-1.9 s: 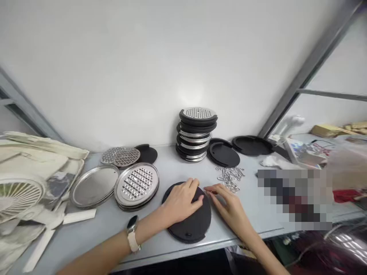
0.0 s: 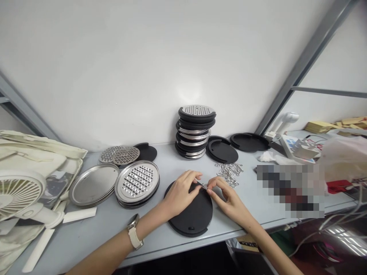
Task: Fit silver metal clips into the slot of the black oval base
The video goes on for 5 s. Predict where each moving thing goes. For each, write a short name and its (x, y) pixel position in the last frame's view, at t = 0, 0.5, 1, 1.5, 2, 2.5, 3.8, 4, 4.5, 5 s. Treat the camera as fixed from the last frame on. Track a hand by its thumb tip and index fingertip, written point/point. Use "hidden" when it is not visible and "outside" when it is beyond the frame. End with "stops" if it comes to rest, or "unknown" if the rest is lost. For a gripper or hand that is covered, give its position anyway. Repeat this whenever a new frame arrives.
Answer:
silver metal clip: (203, 186) (203, 189) (204, 189) (203, 188) (205, 188) (205, 188) (204, 189) (204, 190) stops
left hand: (200, 186)/(204, 179) (203, 197)/(199, 193) (205, 193)/(206, 192) (198, 186)/(201, 189) (205, 195)/(208, 184) (204, 196)/(209, 186) (206, 199)/(209, 187) (204, 199)/(208, 188) (205, 202)/(207, 189) (204, 202)/(210, 189)
right hand: (209, 189)/(210, 192) (208, 188)/(210, 195) (207, 190)/(209, 196) (207, 190)/(209, 196) (208, 190)/(213, 200) (207, 191)/(211, 200) (207, 192)/(211, 202) (207, 193)/(212, 203) (206, 194)/(212, 205) (206, 195)/(205, 202)

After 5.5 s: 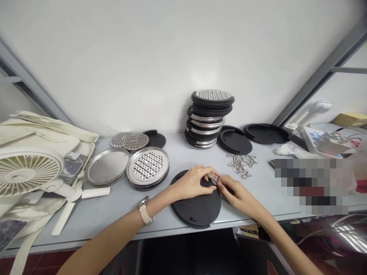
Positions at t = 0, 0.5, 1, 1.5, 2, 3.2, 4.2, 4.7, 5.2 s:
right hand: (217, 183)/(216, 190) (218, 183)/(220, 193) (218, 185)/(223, 195) (218, 186)/(222, 195) (219, 186)/(225, 195) (216, 185)/(222, 197) (217, 185)/(221, 196) (217, 186)/(224, 197) (216, 183)/(223, 194)

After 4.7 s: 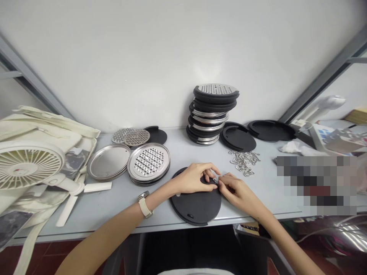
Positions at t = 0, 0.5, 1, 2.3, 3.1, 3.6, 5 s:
left hand: (216, 189)/(220, 176) (216, 185)/(217, 176) (216, 186)/(214, 182) (216, 189)/(213, 183) (215, 190)/(213, 182) (215, 190)/(219, 179) (215, 189)/(219, 181)

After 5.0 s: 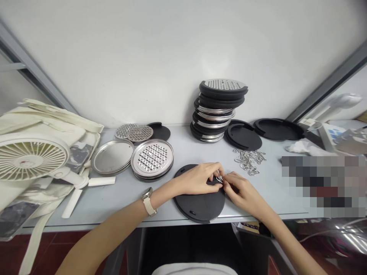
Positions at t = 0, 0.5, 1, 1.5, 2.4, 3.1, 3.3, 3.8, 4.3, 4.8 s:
right hand: (223, 182)/(223, 190) (223, 183)/(229, 195) (223, 182)/(228, 193) (223, 182)/(231, 194) (222, 182)/(228, 193) (222, 181)/(229, 193) (222, 183)/(229, 193) (222, 182)/(228, 193) stops

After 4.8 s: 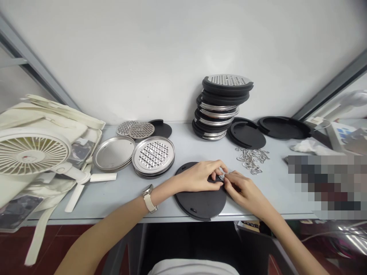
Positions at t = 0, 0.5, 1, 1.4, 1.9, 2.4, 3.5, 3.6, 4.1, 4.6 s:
right hand: (224, 181)/(226, 191) (224, 180)/(228, 191) (224, 179)/(224, 187) (224, 179)/(223, 188) (224, 179)/(225, 190) (224, 181)/(228, 191) (226, 182)/(232, 194) (226, 182)/(232, 194) (226, 182)/(230, 194) (224, 181)/(234, 196)

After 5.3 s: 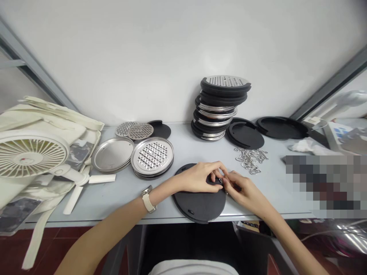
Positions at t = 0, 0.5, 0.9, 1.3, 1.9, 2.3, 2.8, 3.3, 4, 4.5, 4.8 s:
left hand: (220, 188)/(229, 177) (222, 190)/(229, 171) (216, 184)/(226, 168) (219, 185)/(222, 168) (220, 188)/(227, 173) (219, 189)/(228, 175) (219, 190)/(230, 175) (219, 190)/(230, 177) stops
right hand: (223, 181)/(223, 189) (223, 181)/(228, 191) (226, 177)/(232, 187) (225, 176)/(232, 185) (222, 181)/(227, 191) (222, 183)/(225, 191) (222, 182)/(224, 192) (222, 181)/(224, 193) (222, 180)/(228, 193) stops

